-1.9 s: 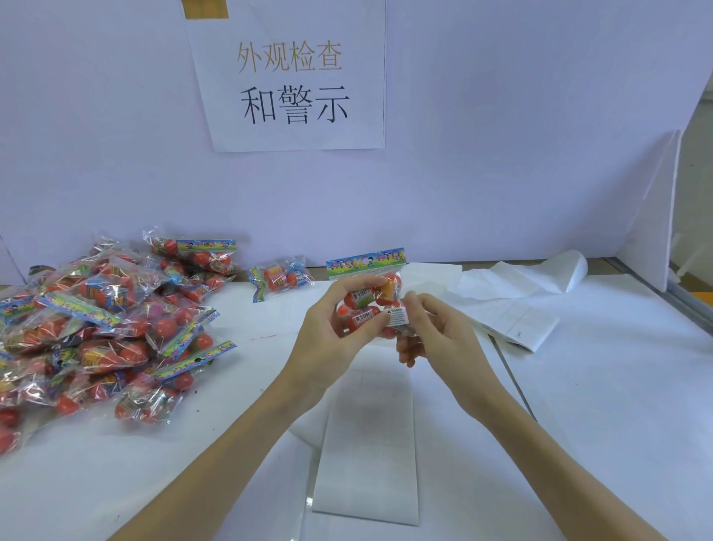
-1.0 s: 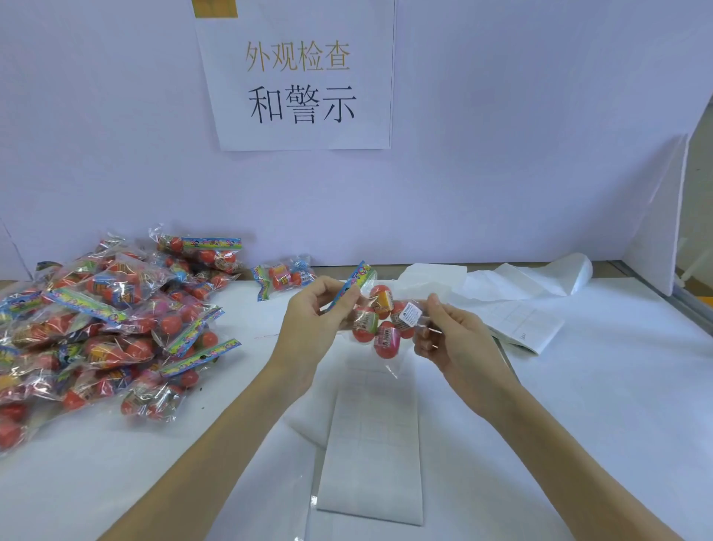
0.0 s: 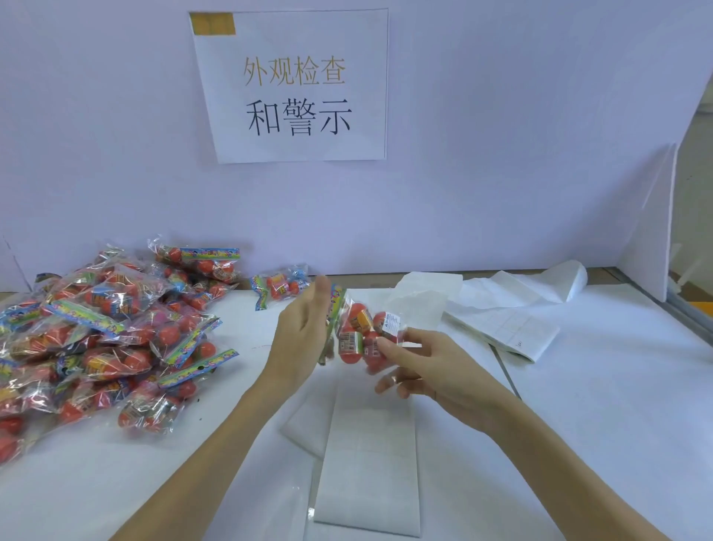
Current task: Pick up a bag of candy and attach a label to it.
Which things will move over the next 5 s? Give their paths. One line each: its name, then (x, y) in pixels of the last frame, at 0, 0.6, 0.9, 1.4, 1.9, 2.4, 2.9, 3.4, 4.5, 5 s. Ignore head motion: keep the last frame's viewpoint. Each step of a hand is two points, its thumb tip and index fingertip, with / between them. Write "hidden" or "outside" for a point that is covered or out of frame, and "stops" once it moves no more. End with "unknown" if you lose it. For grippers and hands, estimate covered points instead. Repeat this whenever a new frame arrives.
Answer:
clear bag of red and blue candy eggs: (281, 286) (281, 286) (285, 308) (336, 296) (387, 331) (393, 339) (375, 337) (375, 355) (401, 343) (391, 345)
left hand: (324, 279)/(336, 309) (286, 319)/(269, 287) (289, 325)/(272, 314) (333, 307)/(328, 290) (380, 316)/(370, 284) (357, 306)/(358, 316) (345, 299)/(345, 312) (365, 308)/(365, 323) (364, 308)/(365, 322) (368, 317)/(377, 319)
right hand: (379, 338)/(371, 346) (425, 307)/(402, 282) (420, 312)/(397, 292) (414, 305)/(394, 294) (404, 311)/(392, 308) (423, 296)/(395, 308) (413, 306)/(386, 309) (407, 307)/(383, 322) (424, 299)/(394, 308) (390, 327)/(391, 330)

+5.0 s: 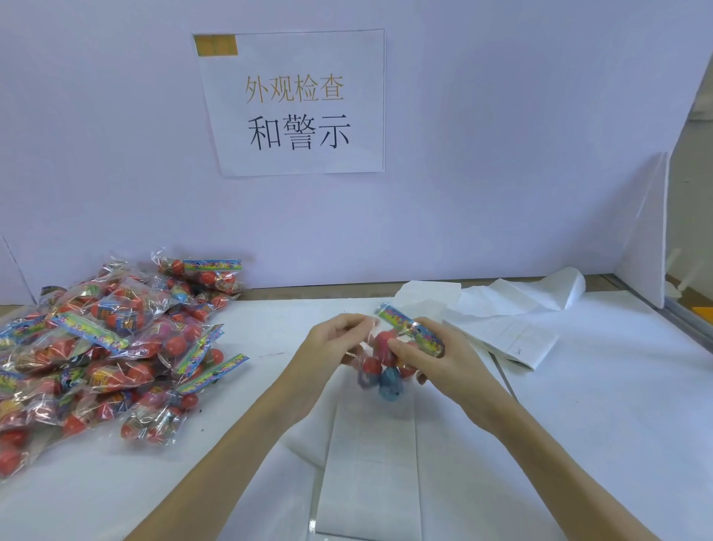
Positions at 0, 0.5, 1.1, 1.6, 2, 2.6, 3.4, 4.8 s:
clear bag of red and blue candy eggs: (390, 355) (377, 346) (365, 357) (364, 326) (371, 349) (382, 367) (386, 343) (380, 355)
left hand: (368, 327)/(377, 329) (355, 308)/(359, 320) (352, 308)/(359, 321) (328, 287)/(344, 305) (369, 323)/(362, 310) (363, 327)/(365, 324) (352, 313)/(356, 312) (371, 321)/(377, 336)
right hand: (390, 336)/(391, 339) (410, 316)/(393, 342) (395, 329)/(388, 361) (402, 325)/(380, 314) (399, 324)/(397, 306) (395, 330)/(396, 334) (386, 345)/(387, 334) (392, 326)/(383, 343)

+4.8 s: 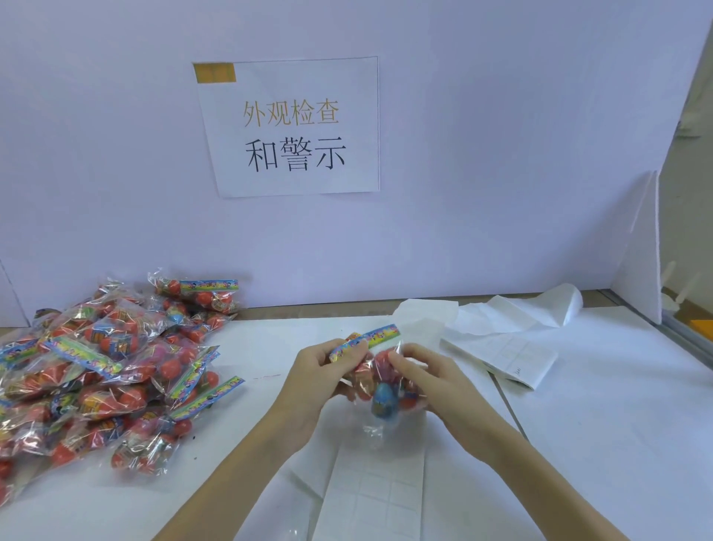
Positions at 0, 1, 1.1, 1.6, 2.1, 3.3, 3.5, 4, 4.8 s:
clear bag of red and blue candy eggs: (378, 377) (382, 369) (374, 355) (371, 381) (375, 347) (375, 366) (376, 368) (400, 359) (395, 407)
left hand: (368, 342)/(374, 357) (355, 337)/(346, 355) (345, 335)/(338, 355) (371, 342)/(366, 341) (354, 327)/(360, 333) (365, 335)/(354, 320) (368, 344)/(370, 346) (373, 359)/(376, 355) (381, 362)/(379, 365)
right hand: (389, 348)/(380, 365) (418, 331)/(393, 334) (406, 338)/(389, 341) (406, 335)/(390, 366) (411, 332)/(382, 333) (394, 356)/(379, 357) (391, 353)/(383, 354) (420, 331)/(409, 336) (395, 355)/(391, 358)

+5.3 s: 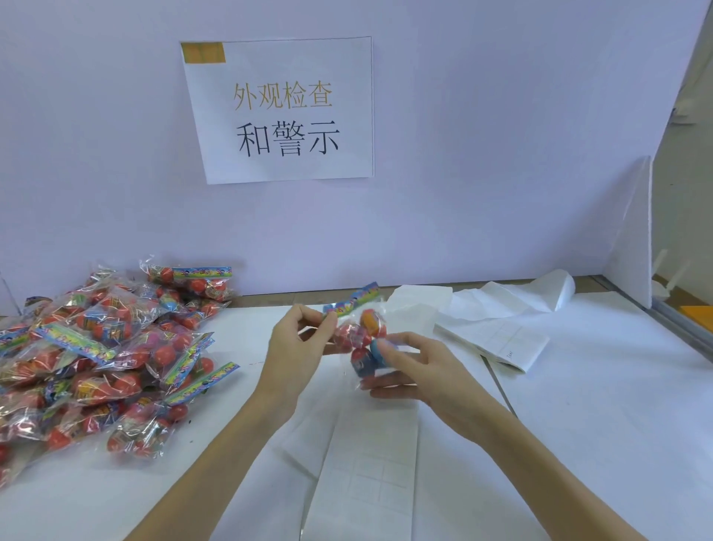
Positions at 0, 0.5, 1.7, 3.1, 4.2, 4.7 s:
clear bag of red and blue candy eggs: (361, 334) (352, 350) (363, 331) (353, 321) (346, 329) (314, 307)
small white printed label: hidden hidden hidden (374, 354) (354, 356) (386, 331)
left hand: (330, 319)/(326, 330) (333, 315)/(335, 323) (335, 318)/(337, 315) (367, 349)/(368, 351) (341, 344)/(347, 362) (343, 330)/(334, 326)
right hand: (378, 336)/(369, 346) (391, 336)/(368, 349) (401, 335)/(391, 326) (385, 354)/(381, 354) (375, 360)/(363, 352) (396, 337)/(391, 331)

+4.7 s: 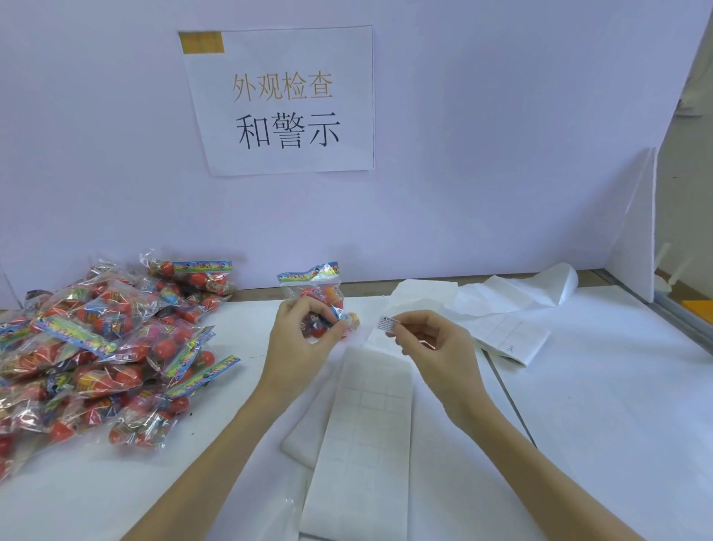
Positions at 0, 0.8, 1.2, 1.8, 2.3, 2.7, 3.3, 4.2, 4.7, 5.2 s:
clear bag of red and blue candy eggs: (314, 300) (354, 305) (354, 305) (369, 307) (367, 308) (369, 311) (388, 315) hidden hidden hidden
clear bag of red and pink candy eggs: hidden hidden hidden hidden hidden hidden hidden (237, 295) (289, 318) (372, 331)
clear candy bag with colorful header: hidden hidden hidden hidden hidden hidden hidden (183, 316) (222, 325) (222, 325)
left hand: (343, 323)/(334, 319) (379, 340)/(349, 319) (372, 325)/(347, 320) (382, 327)/(355, 325) (376, 328)/(352, 321) (379, 331)/(345, 289) (336, 300)/(329, 283) (260, 343)/(253, 305) (270, 323)/(280, 316) (340, 324)/(347, 339)
right hand: (397, 330)/(392, 324) (393, 323)/(400, 300) (386, 328)/(394, 305) (383, 323)/(377, 323) (397, 317)/(378, 329) (400, 311)/(380, 332) (405, 310)/(393, 318) (410, 324)/(383, 312) (410, 327)/(387, 315) (393, 317)/(380, 316)

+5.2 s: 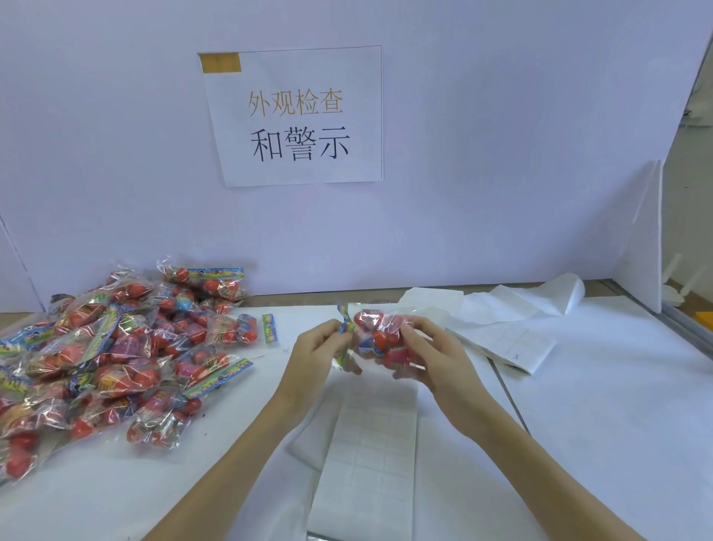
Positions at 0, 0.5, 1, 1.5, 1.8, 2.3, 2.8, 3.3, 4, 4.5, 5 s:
clear bag of red and pink candy eggs: (379, 338) (383, 352) (387, 368) (381, 356) (381, 365) (375, 347) (375, 364) (389, 354) (380, 361) (379, 349) (386, 353)
left hand: (348, 330)/(355, 345) (354, 318)/(343, 339) (347, 326)/(360, 335) (346, 326)/(348, 338) (358, 325)/(368, 341) (345, 316)/(356, 330) (363, 332)/(369, 345) (359, 331)/(370, 333) (360, 320)/(359, 332) (355, 319)/(351, 332) (368, 326)/(373, 320)
right hand: (399, 324)/(387, 323) (416, 311)/(391, 316) (395, 331)/(386, 336) (391, 329)/(377, 331) (387, 335)/(376, 346) (389, 336)/(380, 340) (397, 329)/(390, 338) (401, 334)/(389, 328) (401, 323)/(388, 337) (403, 325)/(394, 331) (396, 325)/(392, 325)

